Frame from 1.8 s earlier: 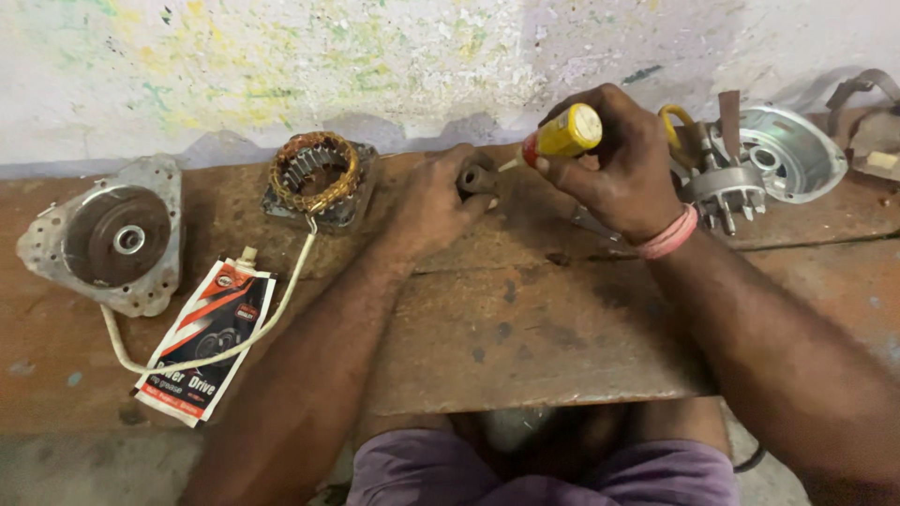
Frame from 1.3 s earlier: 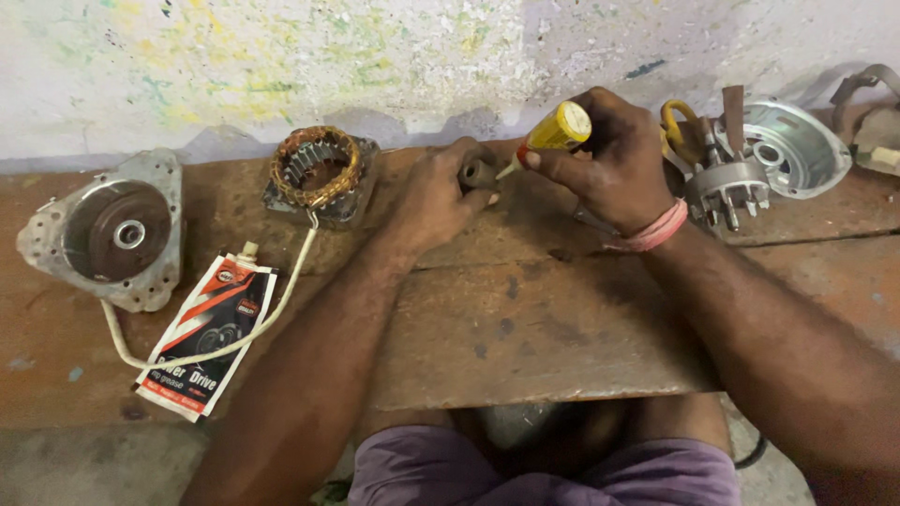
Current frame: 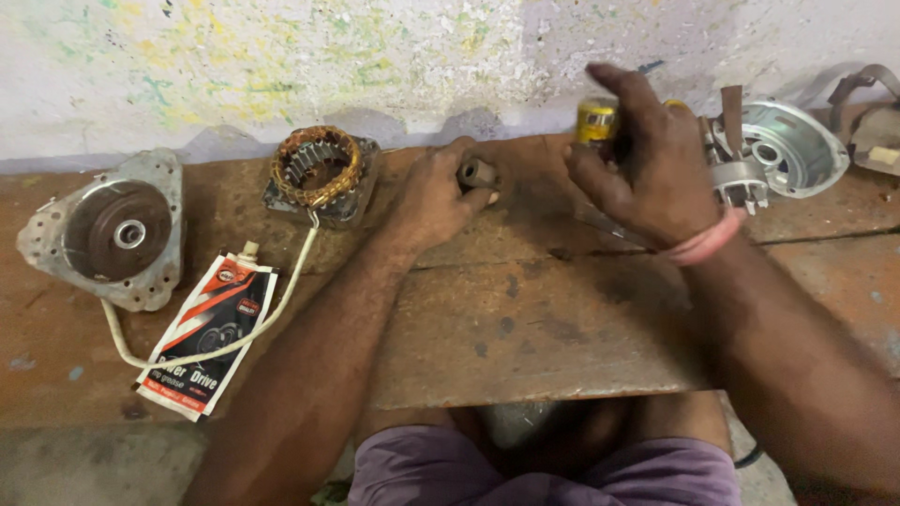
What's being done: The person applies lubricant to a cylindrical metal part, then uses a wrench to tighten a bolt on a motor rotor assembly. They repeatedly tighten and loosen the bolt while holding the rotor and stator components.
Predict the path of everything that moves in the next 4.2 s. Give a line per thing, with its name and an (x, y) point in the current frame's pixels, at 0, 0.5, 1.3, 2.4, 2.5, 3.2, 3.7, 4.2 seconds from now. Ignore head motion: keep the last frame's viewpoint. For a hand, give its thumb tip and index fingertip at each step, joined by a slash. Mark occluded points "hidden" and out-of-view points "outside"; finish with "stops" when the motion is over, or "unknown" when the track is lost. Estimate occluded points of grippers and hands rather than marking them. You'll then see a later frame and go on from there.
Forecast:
flanged cylindrical metal hub: (477, 174) (479, 171) (493, 183) stops
yellow and red oil bottle: (596, 126) hidden hidden (643, 199) stops
small dark bolt: (560, 254) (560, 254) (524, 184) (516, 183) stops
left hand: (488, 192)/(487, 166) (483, 192)/(479, 162) (509, 201)/(496, 156) (504, 203)/(485, 152) (504, 204)/(484, 153) (500, 201)/(495, 160) (506, 202)/(486, 148) (504, 203)/(489, 157)
right hand: (572, 148)/(588, 98) (572, 220)/(569, 211) (539, 186)/(535, 174) (526, 180)/(527, 175) (525, 178)/(529, 176) (520, 169)/(539, 186) (530, 183)/(533, 175) (526, 178)/(531, 177)

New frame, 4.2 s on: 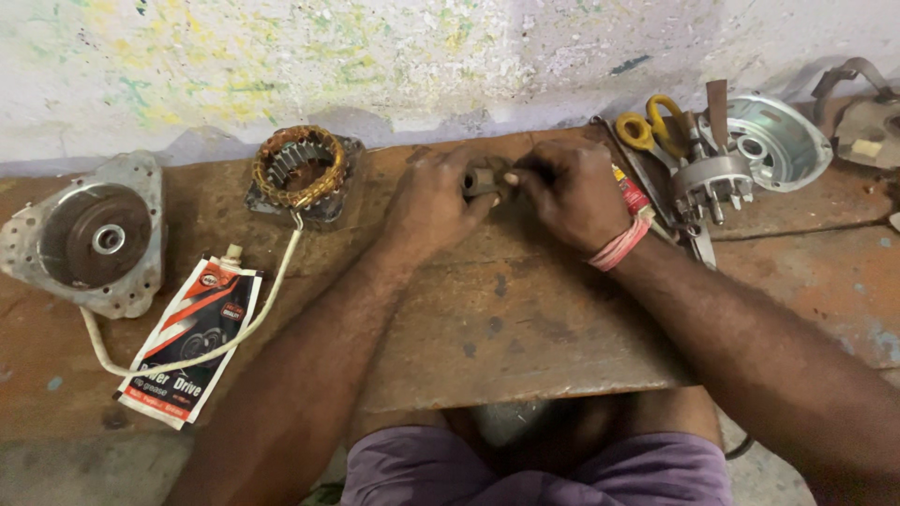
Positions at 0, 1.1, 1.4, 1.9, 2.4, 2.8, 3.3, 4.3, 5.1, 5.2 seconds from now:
offset ring wrench: (636, 170) (636, 170) (636, 170) (636, 170) (636, 170) (636, 170) (636, 170) hidden (623, 168) (618, 165)
right hand: (513, 174)/(518, 173) (511, 161)/(532, 181) (510, 161)/(529, 172) (506, 165)/(521, 176) (511, 167)/(525, 176) (510, 165)/(527, 172) (513, 175)/(524, 163) (614, 162)/(622, 138) (583, 158)/(615, 147) (594, 167)/(616, 154)

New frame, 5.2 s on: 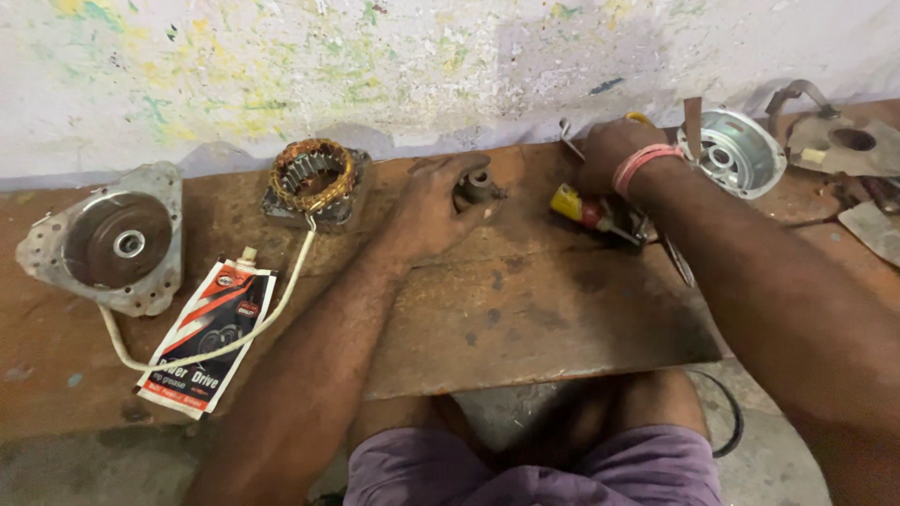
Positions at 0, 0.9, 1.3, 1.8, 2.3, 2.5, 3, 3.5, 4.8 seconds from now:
flanged cylindrical metal hub: (475, 187) (501, 191) (492, 182) (492, 182) (492, 182) (492, 182) (481, 187) (473, 182) (466, 182)
offset ring wrench: (599, 177) (644, 119) (619, 138) (512, 138) (507, 173) (568, 154) (577, 206) (554, 234) (505, 270)
left hand: (489, 208)/(485, 162) (520, 212)/(509, 156) (509, 195)/(502, 181) (421, 126)/(410, 135) (461, 144)/(439, 151) (502, 196)/(472, 140) (491, 198)/(495, 171) (487, 181)/(482, 156) (488, 191)/(486, 174)
right hand: (578, 179)/(597, 168) (641, 78)/(585, 106) (619, 95)/(563, 135) (547, 158)/(530, 183) (517, 187)/(531, 166) (534, 172)/(543, 171) (539, 219)/(539, 207) (536, 230)/(532, 218) (509, 248)/(504, 235)

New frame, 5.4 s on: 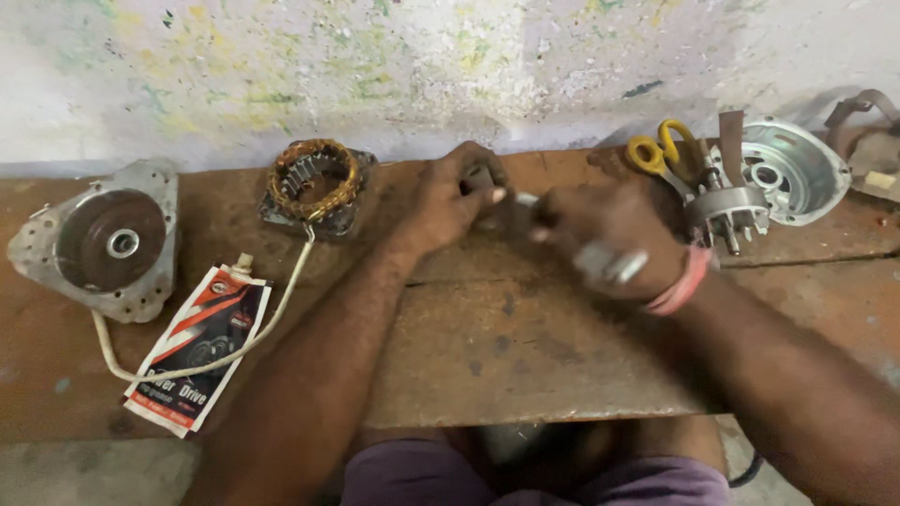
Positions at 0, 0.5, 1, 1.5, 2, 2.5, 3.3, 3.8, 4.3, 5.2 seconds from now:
flanged cylindrical metal hub: (482, 186) (483, 189) (484, 192) (484, 190) (487, 189) (484, 193) (484, 187) (488, 192) (494, 195) (492, 201)
offset ring wrench: (577, 236) (537, 280) (542, 284) (542, 284) (537, 258) (514, 265) (582, 226) (535, 295) (600, 131) (601, 123)
left hand: (498, 198)/(494, 181) (495, 188)/(493, 166) (501, 193)/(501, 169) (503, 192)/(503, 168) (505, 199)/(510, 187) (505, 205)/(506, 187) (504, 198)/(505, 183) (511, 198)/(509, 184) (512, 217)/(515, 198) (506, 226)/(514, 205)
right hand: (548, 221)/(548, 219) (550, 279)/(535, 255) (547, 274)/(521, 250) (560, 291)/(513, 258) (538, 238)/(536, 222) (531, 246)/(526, 227) (552, 214)/(553, 212) (552, 288)/(516, 251) (562, 153)/(557, 178) (579, 137)/(573, 165)

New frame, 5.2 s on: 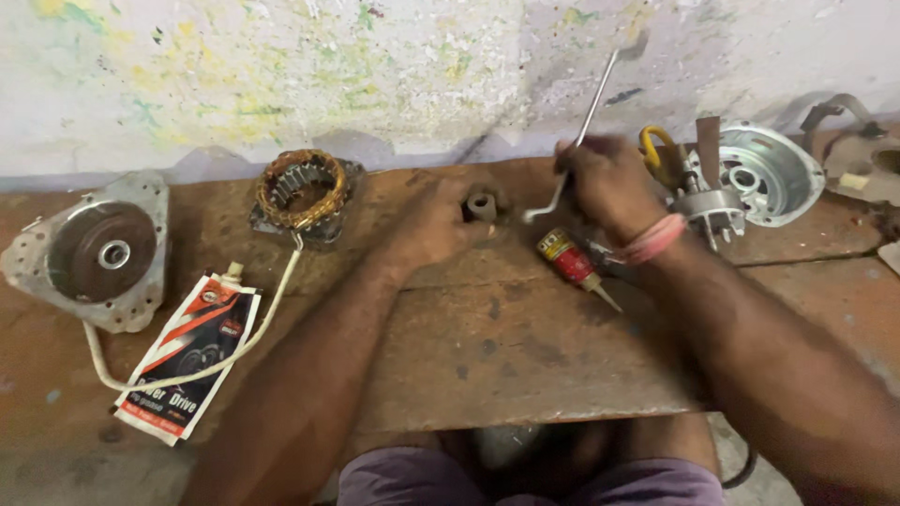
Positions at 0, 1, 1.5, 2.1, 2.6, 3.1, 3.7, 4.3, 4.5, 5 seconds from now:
flanged cylindrical metal hub: (481, 207) hidden hidden hidden hidden hidden (478, 218) (497, 217) (502, 232) (497, 238)
offset ring wrench: (584, 129) (584, 222) stops
dark flat abrasive strip: hidden hidden hidden hidden hidden hidden hidden (534, 197) (537, 207) (531, 233)
left hand: (496, 231)/(503, 211) (516, 215)/(497, 207) (510, 218)/(497, 205) (510, 214)/(491, 186) (509, 220)/(488, 196) (507, 209)/(494, 204) (502, 246)/(491, 183) (477, 174)/(515, 200) (504, 222)/(497, 171) (524, 285)/(515, 148)
right hand: (565, 143)/(560, 170) (585, 221)/(604, 225) (580, 208)/(597, 213) (573, 213)/(587, 197) (570, 210)/(583, 194) (564, 212)/(581, 192) (544, 215)/(547, 195) (541, 207)/(532, 200) (537, 208)/(521, 217) (529, 235)/(538, 241)

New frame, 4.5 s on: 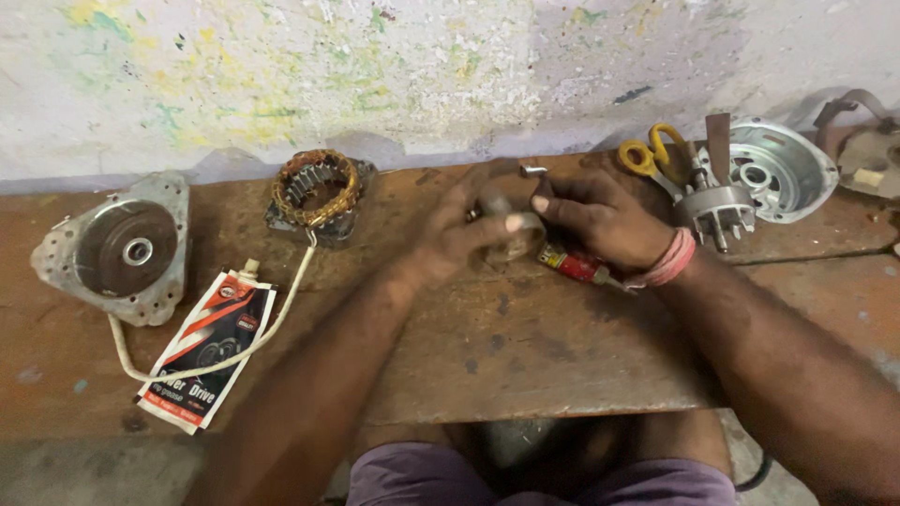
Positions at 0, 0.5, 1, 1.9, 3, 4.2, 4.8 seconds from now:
flanged cylindrical metal hub: (506, 228) (501, 233) (500, 233) (499, 230) (450, 175) (463, 178) (460, 175)
motor rotor with shaft: (713, 205) (713, 205) (713, 205) (713, 205) (702, 210) (668, 207) (545, 214)
dark flat abrasive strip: (543, 204) (537, 229) (535, 231) (532, 227) (587, 249) hidden hidden
left hand: (508, 217)/(502, 168) (527, 279)/(518, 144) (524, 280)/(519, 145) (519, 270)/(512, 146) (446, 161)/(449, 148) (436, 145)/(463, 154) (432, 142)/(463, 159)
right hand: (540, 204)/(525, 212) (532, 229)/(542, 235) (528, 227)/(542, 234) (528, 223)/(538, 233) (657, 200)/(726, 150) (642, 242)/(659, 173) (532, 246)/(533, 174)

